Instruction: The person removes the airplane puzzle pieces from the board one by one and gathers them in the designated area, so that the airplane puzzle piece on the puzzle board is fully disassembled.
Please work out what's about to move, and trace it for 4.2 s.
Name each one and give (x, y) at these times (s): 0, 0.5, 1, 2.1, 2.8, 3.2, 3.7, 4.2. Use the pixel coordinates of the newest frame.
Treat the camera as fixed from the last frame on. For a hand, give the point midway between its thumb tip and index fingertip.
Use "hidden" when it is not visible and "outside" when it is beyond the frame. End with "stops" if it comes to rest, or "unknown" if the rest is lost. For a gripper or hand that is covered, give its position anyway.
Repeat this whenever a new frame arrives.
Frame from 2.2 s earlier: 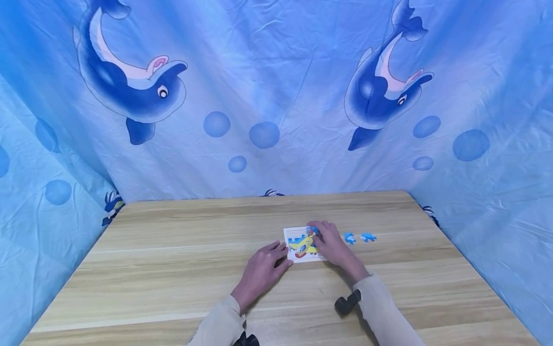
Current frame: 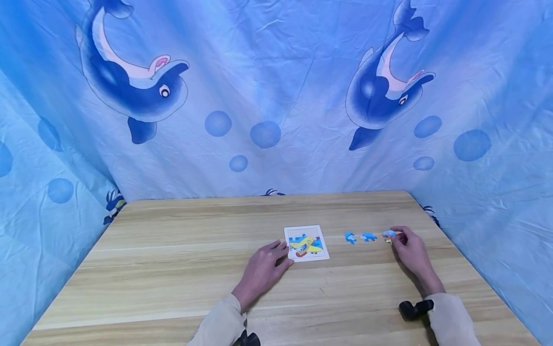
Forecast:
right hand: (390, 234) (388, 235) (391, 232) (298, 245) (292, 244) (294, 243) (292, 242) (297, 237)

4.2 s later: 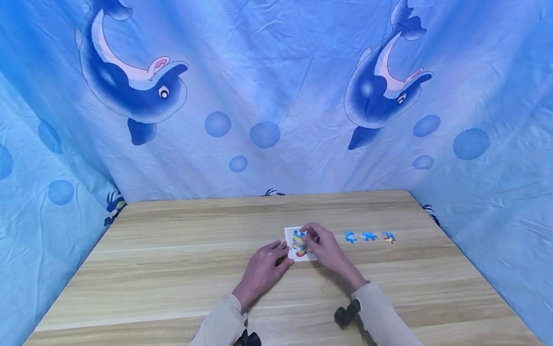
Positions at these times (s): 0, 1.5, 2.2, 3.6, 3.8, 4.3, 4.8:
blue and yellow edge puzzle piece: (299, 236) (352, 248) (360, 258) stops
right hand: (297, 237) (352, 246) (360, 255) (349, 247) (339, 245) (312, 243) (301, 242)

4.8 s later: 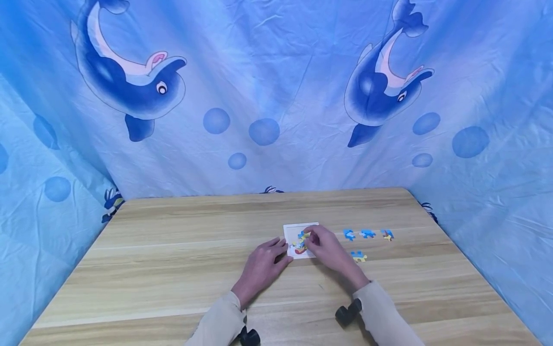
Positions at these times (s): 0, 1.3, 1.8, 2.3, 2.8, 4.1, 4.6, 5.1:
yellow and blue centre puzzle piece: (303, 237) (303, 236) (304, 236) (305, 234) (304, 232) (343, 240) (369, 247) (377, 251)
right hand: (300, 239) (301, 238) (302, 237) (302, 234) (302, 233) (343, 239) (370, 244) (377, 250)

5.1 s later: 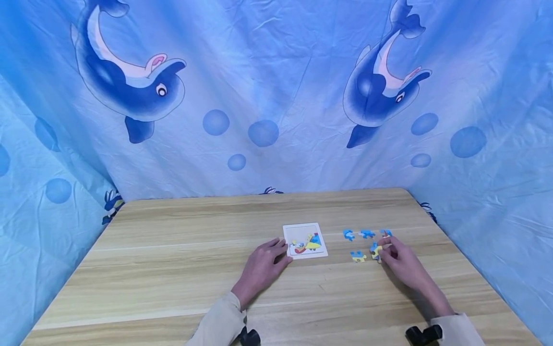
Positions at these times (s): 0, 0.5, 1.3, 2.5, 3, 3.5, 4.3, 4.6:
right hand: (377, 250) (377, 253) (369, 247) (312, 242) (308, 240) stops

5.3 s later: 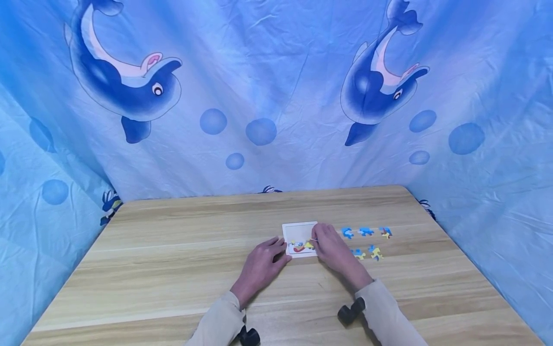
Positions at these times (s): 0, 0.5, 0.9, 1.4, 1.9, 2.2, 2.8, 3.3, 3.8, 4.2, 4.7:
yellow, blue and red edge puzzle piece: (314, 234) (317, 230) (329, 230) (351, 233) (378, 243) (389, 247) (396, 253) stops
right hand: (308, 242) (309, 235) (323, 235) (352, 239) (378, 241) (390, 245) (397, 250) (397, 250) (396, 251) (397, 246) (361, 244)

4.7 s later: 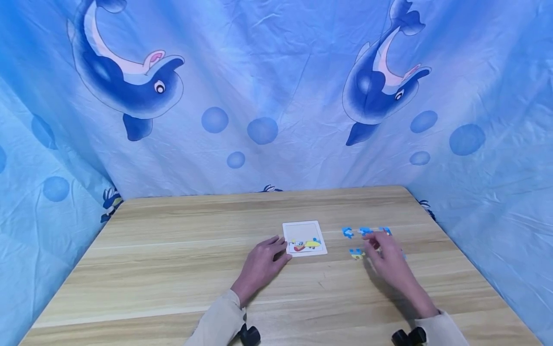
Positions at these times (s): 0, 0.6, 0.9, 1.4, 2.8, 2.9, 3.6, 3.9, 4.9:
white corner puzzle piece with red patch: (294, 248) (294, 248) (294, 248) (292, 247) (294, 245) (294, 245) (294, 245) (297, 245) (334, 254)
right hand: (361, 244) (313, 248) (296, 246) (291, 249) (291, 248) (291, 249) (290, 244) (295, 244) (332, 252)

